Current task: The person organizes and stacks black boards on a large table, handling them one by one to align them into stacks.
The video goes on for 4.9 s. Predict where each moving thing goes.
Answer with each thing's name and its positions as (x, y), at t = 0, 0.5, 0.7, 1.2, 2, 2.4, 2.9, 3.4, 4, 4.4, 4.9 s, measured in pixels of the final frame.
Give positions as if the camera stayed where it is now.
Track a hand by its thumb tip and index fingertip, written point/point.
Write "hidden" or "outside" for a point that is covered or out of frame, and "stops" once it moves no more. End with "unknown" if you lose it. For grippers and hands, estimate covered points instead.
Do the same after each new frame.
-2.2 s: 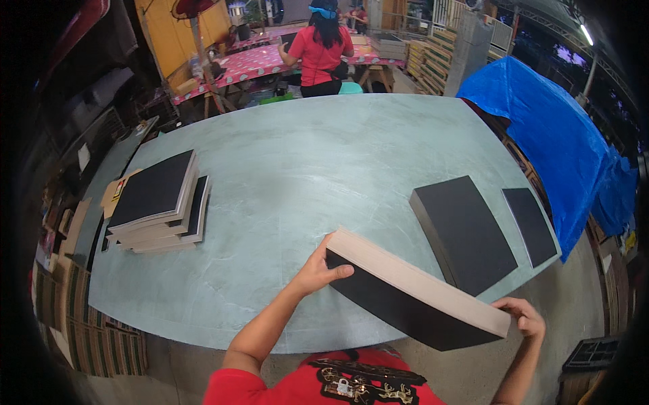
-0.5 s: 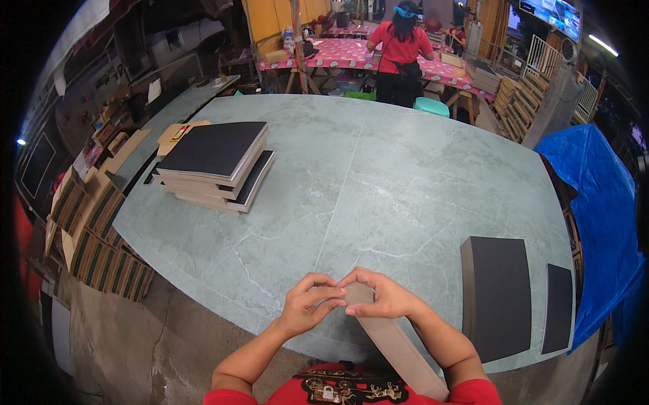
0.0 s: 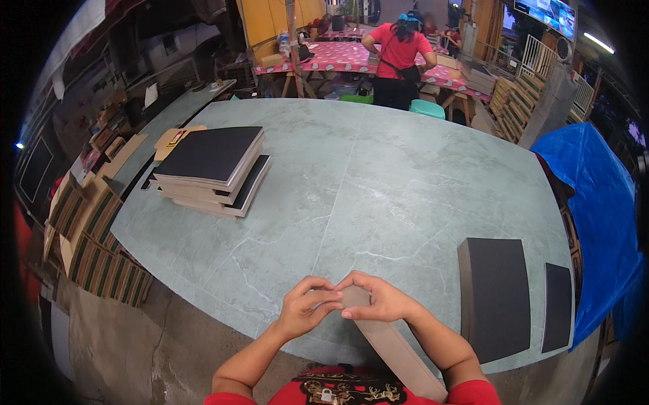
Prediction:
left hand: (337, 307)/(337, 297) (336, 307)/(337, 297) (337, 308)/(337, 297) (336, 308)/(336, 297) (336, 308)/(336, 295) (337, 307)/(343, 294) (340, 313)/(338, 290) (340, 312)/(341, 287) (335, 310)/(339, 291) (336, 309)/(340, 292) (343, 303)/(348, 282)
right hand: (343, 316)/(336, 292) (342, 315)/(334, 293) (341, 315)/(333, 293) (342, 316)/(334, 293) (341, 317)/(335, 295) (350, 312)/(343, 290) (352, 314)/(342, 288) (352, 308)/(347, 287) (353, 307)/(348, 287) (354, 310)/(346, 287) (355, 306)/(352, 283)

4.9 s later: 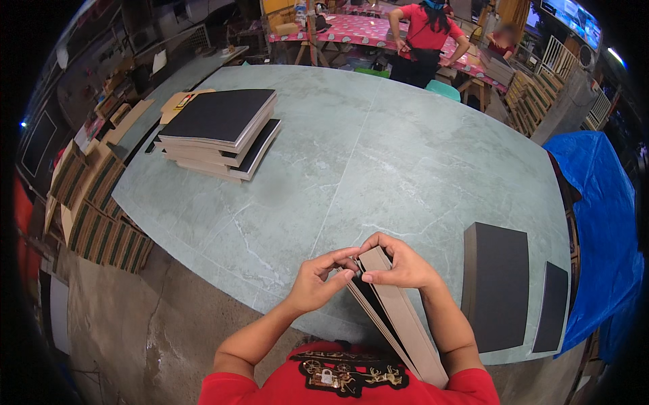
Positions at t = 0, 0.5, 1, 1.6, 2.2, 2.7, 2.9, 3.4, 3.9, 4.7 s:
left hand: (349, 275)/(356, 253) (347, 276)/(356, 256) (346, 274)/(345, 259) (354, 276)/(362, 251) (354, 275)/(361, 252) (357, 274)/(357, 261) (363, 275)/(368, 251) (361, 277)/(368, 249) (361, 277)/(366, 250) (368, 275)/(374, 246)
right hand: (362, 279)/(361, 254) (365, 274)/(362, 255) (367, 274)/(366, 255) (368, 272)/(368, 252) (372, 270)/(371, 250) (373, 270)/(371, 252) (373, 268)/(372, 248) (374, 268)/(373, 248) (375, 268)/(374, 249) (376, 265)/(378, 245)

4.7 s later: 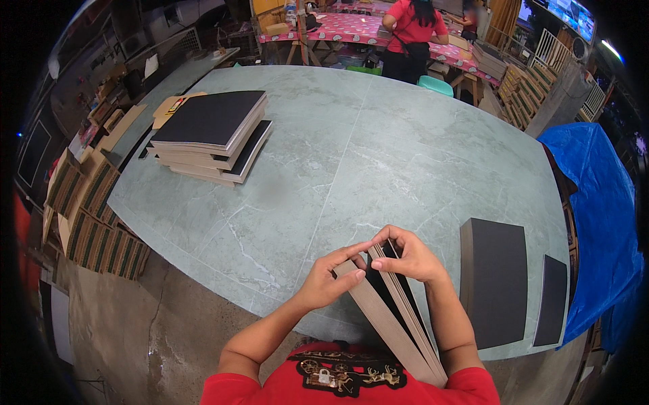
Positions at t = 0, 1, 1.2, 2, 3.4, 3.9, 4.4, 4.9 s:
bundle of black boards: (391, 316) (390, 317) (391, 316) (391, 316) (421, 332) (410, 306) (207, 169) (190, 115)
left hand: (362, 276)/(368, 246) (359, 277)/(365, 248) (358, 276)/(366, 248) (360, 276)/(366, 249) (397, 248)/(397, 239) (355, 292)/(359, 257) (171, 156)/(171, 151) (164, 112)/(164, 114)
right hand: (370, 265)/(371, 245) (375, 264)/(375, 248) (374, 266)/(374, 248) (374, 265)/(374, 248) (431, 395)/(459, 385) (429, 369)/(449, 360) (284, 197)/(308, 198) (217, 108)/(229, 123)

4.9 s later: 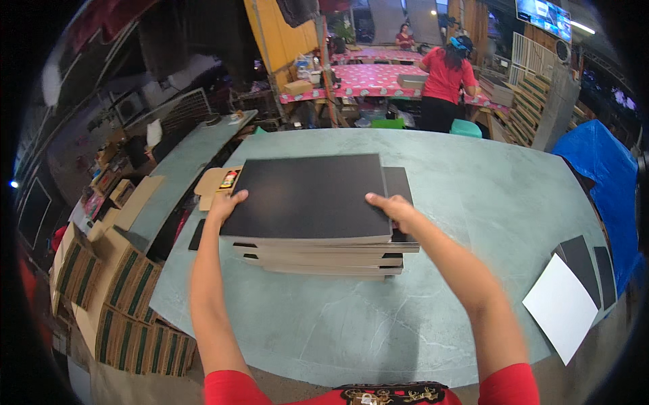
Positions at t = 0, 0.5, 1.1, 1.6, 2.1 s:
left hand: (243, 192)/(235, 194) (294, 235)/(292, 227) (372, 302)/(366, 282) (382, 294)/(380, 271) (371, 285)/(370, 264)
right hand: (368, 192)/(371, 208) (410, 201)/(432, 224) (502, 332)/(492, 347) (497, 340)/(491, 347) (494, 341)/(488, 348)

